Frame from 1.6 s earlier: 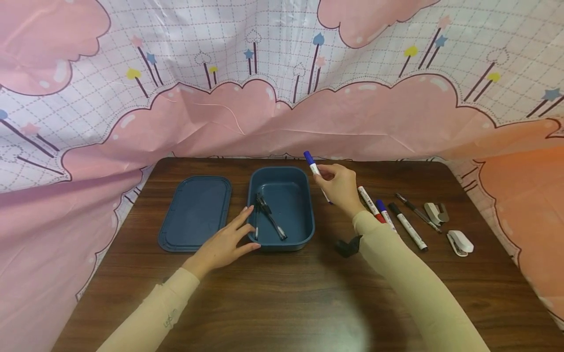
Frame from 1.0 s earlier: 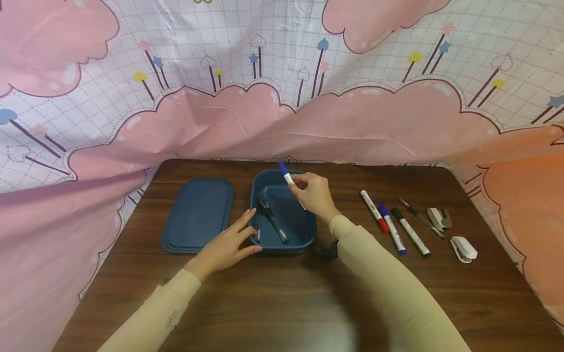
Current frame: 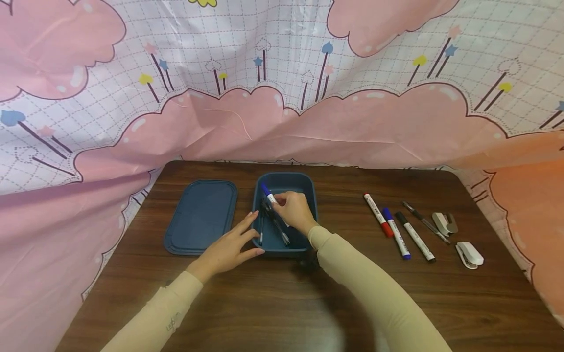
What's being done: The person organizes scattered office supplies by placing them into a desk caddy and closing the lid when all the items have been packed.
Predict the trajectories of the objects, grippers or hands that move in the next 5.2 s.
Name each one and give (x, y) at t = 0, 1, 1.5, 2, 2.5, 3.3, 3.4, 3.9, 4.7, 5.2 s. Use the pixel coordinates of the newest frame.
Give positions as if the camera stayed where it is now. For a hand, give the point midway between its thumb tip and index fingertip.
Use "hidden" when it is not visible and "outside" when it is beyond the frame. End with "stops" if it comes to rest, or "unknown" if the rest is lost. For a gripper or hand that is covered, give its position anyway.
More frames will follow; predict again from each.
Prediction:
white marker with blue cap: (276, 204) (291, 209) (299, 211) stops
right hand: (277, 201) (273, 203) (273, 203) (280, 194) (308, 164) (370, 156) (374, 160) (378, 182) (374, 199) (374, 202)

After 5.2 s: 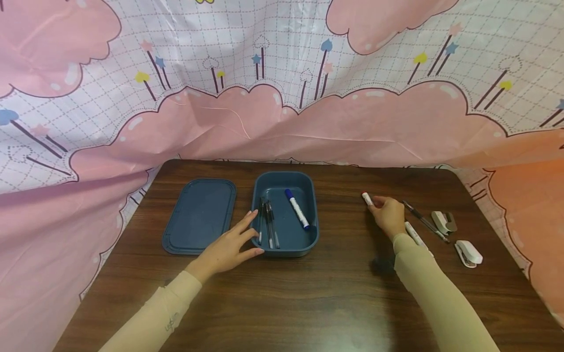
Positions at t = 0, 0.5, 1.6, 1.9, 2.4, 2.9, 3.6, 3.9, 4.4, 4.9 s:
white marker with red cap: (376, 212) (375, 209) (343, 175) (329, 169) (306, 166) (289, 180) (283, 194) (279, 205) (278, 217) (278, 217)
right hand: (374, 201) (373, 198) (340, 163) (328, 159) (305, 157) (287, 166) (281, 181) (276, 193) (275, 206) (274, 206)

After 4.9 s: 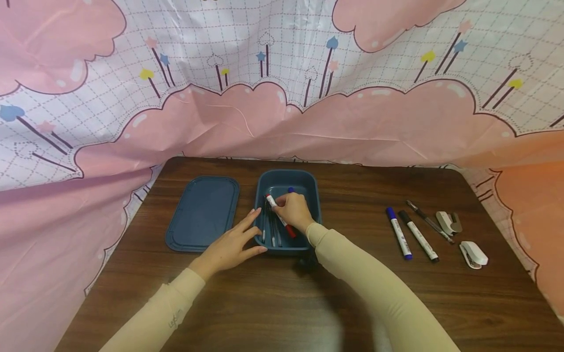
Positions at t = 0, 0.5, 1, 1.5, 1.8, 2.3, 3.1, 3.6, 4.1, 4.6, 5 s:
white marker with red cap: (281, 216) (281, 216) (283, 216) (286, 214) (288, 213) (294, 212) stops
right hand: (277, 204) (278, 203) (279, 200) (280, 200) (280, 199) (282, 189) (294, 158) (331, 138) (375, 143) (391, 159) (393, 179)

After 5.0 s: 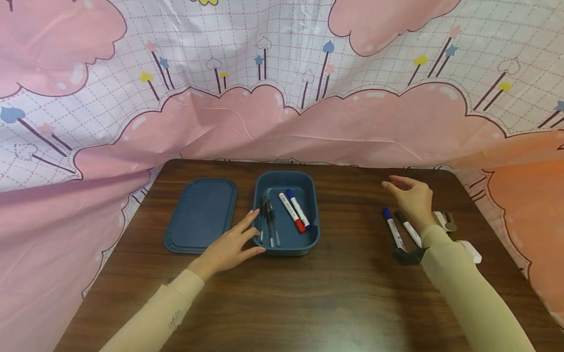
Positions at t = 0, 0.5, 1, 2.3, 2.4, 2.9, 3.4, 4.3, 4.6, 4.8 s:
blue-capped marker with blue print: (395, 232) (395, 232) (395, 233) (393, 218) (390, 214) (378, 189) (350, 167) (304, 170) (298, 181) (296, 189)
right hand: (388, 180) (392, 199) (390, 212) (387, 199) (385, 195) (371, 170) (343, 147) (297, 152) (293, 164) (290, 172)

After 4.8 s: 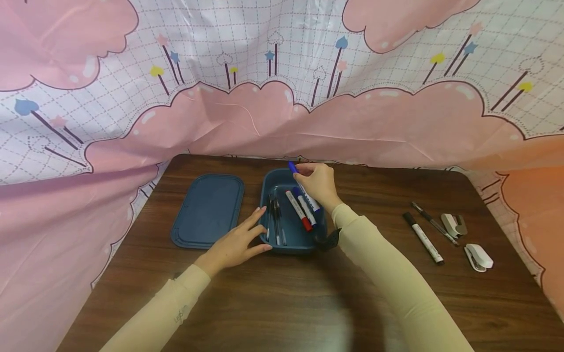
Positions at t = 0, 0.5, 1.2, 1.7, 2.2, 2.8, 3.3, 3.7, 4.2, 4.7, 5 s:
blue-capped marker with blue print: (304, 188) (300, 202) (293, 216) (286, 223) (299, 222) stops
right hand: (298, 170) (293, 185) (287, 200) (288, 203) (287, 203) (287, 203) (293, 193) (314, 176) (357, 159) (396, 152) (418, 156)

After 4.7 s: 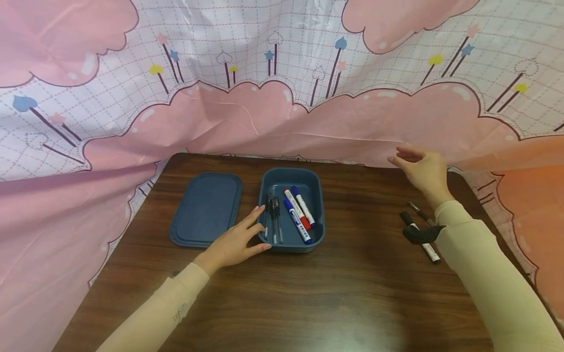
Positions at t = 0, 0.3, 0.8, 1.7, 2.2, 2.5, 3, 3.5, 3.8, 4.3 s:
white marker with black cap: (420, 238) (420, 238) (420, 238) (420, 238) (420, 238) (419, 238) (418, 237) (420, 230) (414, 221) (404, 192)
right hand: (394, 152) (416, 156) (423, 180) (418, 215) (413, 221) (414, 223) (413, 221) (414, 214) (409, 204) (399, 178)

